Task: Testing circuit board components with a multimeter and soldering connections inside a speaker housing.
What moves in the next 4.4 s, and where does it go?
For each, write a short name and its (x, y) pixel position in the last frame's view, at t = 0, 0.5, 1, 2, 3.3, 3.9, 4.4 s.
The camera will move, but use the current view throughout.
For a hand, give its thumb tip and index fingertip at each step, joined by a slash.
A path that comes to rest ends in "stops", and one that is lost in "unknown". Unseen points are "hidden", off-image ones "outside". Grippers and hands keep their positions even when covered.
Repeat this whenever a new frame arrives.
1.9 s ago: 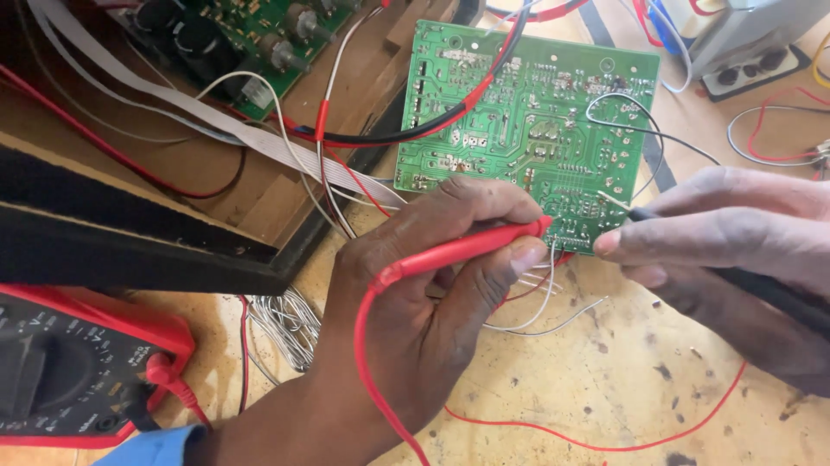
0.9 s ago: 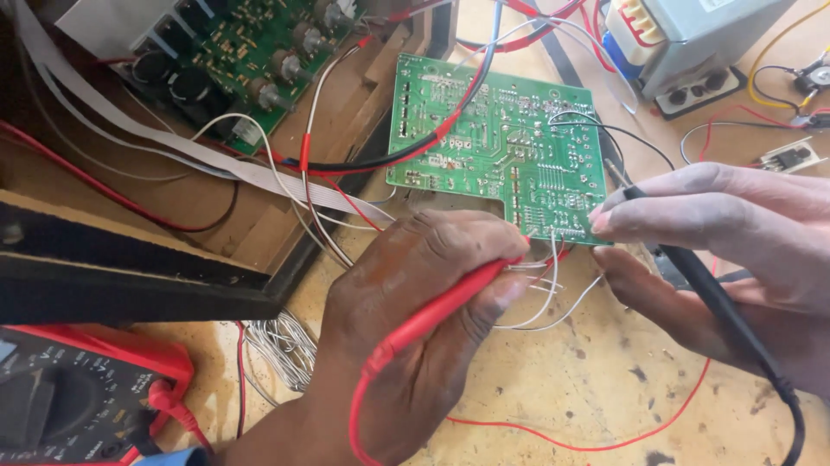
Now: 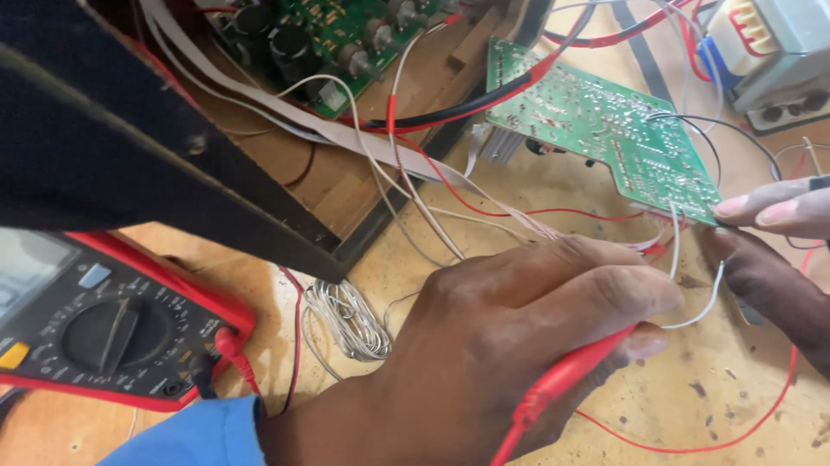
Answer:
red multimeter probe: (577, 365) (595, 383) (601, 350) (604, 368) (599, 329) (583, 284) (588, 261)
green L-shaped circuit board: (603, 127) (604, 125) (602, 127) (600, 137) (615, 140) (610, 133) (608, 131)
left hand: (662, 333)/(685, 298) (644, 329)/(680, 303) (628, 324)/(654, 296) (624, 333)/(645, 260) (668, 268)/(613, 255) (619, 254)/(600, 308) (641, 260)/(630, 281)
right hand: (739, 269)/(780, 217) (744, 267)/(781, 219) (738, 267)/(775, 219) (678, 276)/(714, 239) (695, 275)/(714, 246) (678, 283)/(703, 248) (684, 279)/(705, 250)

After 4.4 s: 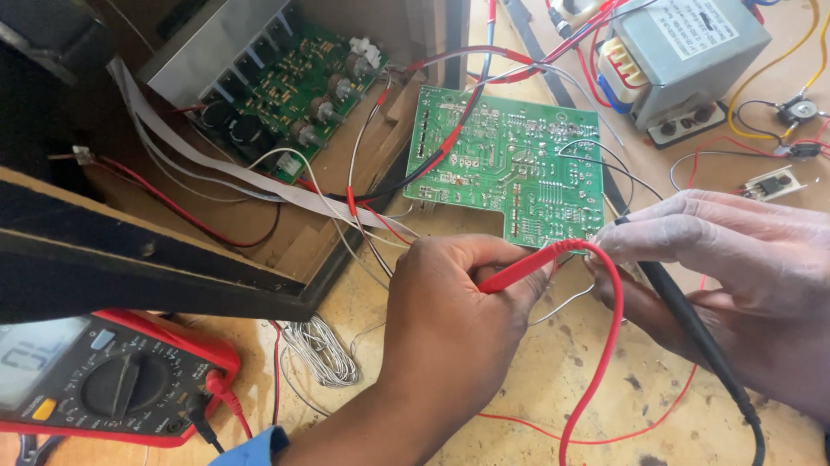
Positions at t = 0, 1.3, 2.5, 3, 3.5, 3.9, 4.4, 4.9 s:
red multimeter probe: (516, 272) (528, 291) (517, 295) (498, 292) (470, 392) (519, 413) (558, 430) (558, 430)
black multimeter probe: (668, 287) (675, 292) (658, 301) (687, 294) (694, 287) (716, 251) (657, 264) (611, 255)
left hand: (557, 266)/(555, 285) (543, 271)/(530, 294) (530, 290)/(520, 301) (525, 293)/(508, 307) (544, 358)/(543, 312) (634, 419)/(599, 447) (568, 337)/(557, 341) (511, 358)/(520, 364)
right hand: (592, 279)/(600, 253) (604, 303)/(612, 255) (592, 302)/(579, 268) (611, 279)/(620, 235) (602, 269)/(604, 238) (641, 225)/(644, 195) (645, 234)/(621, 202) (645, 232)/(608, 217)

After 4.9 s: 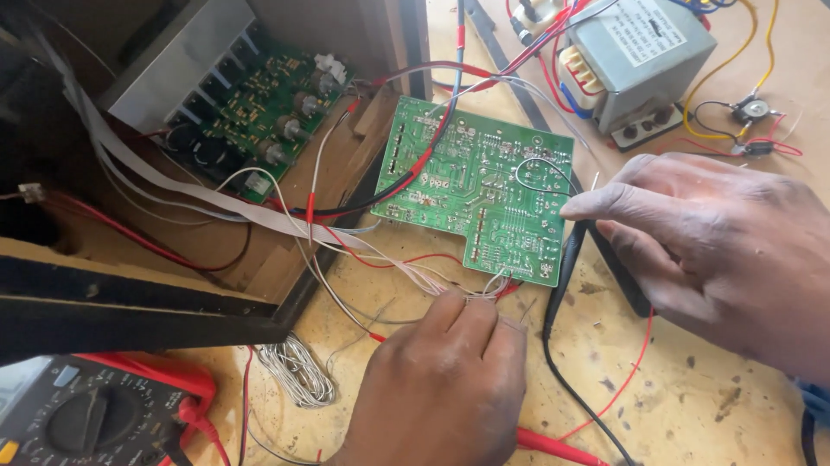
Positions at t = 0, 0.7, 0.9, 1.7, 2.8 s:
left hand: (481, 359)/(489, 365) (364, 354)/(383, 372) (257, 408)/(304, 391) (267, 415)/(297, 383) outside
right hand: (604, 228)/(568, 215) (565, 248)/(556, 232) (523, 318)/(514, 290) (615, 163)/(615, 148) outside

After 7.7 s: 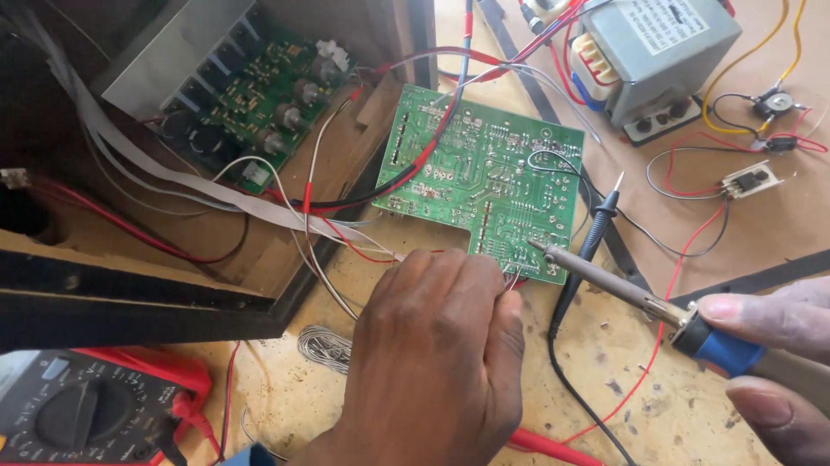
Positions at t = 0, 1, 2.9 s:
soldering iron with blue collar: (707, 339) (689, 343) (704, 347)
right hand: (740, 381)/(712, 307) (726, 378)/(696, 310) (732, 413)/(706, 321)

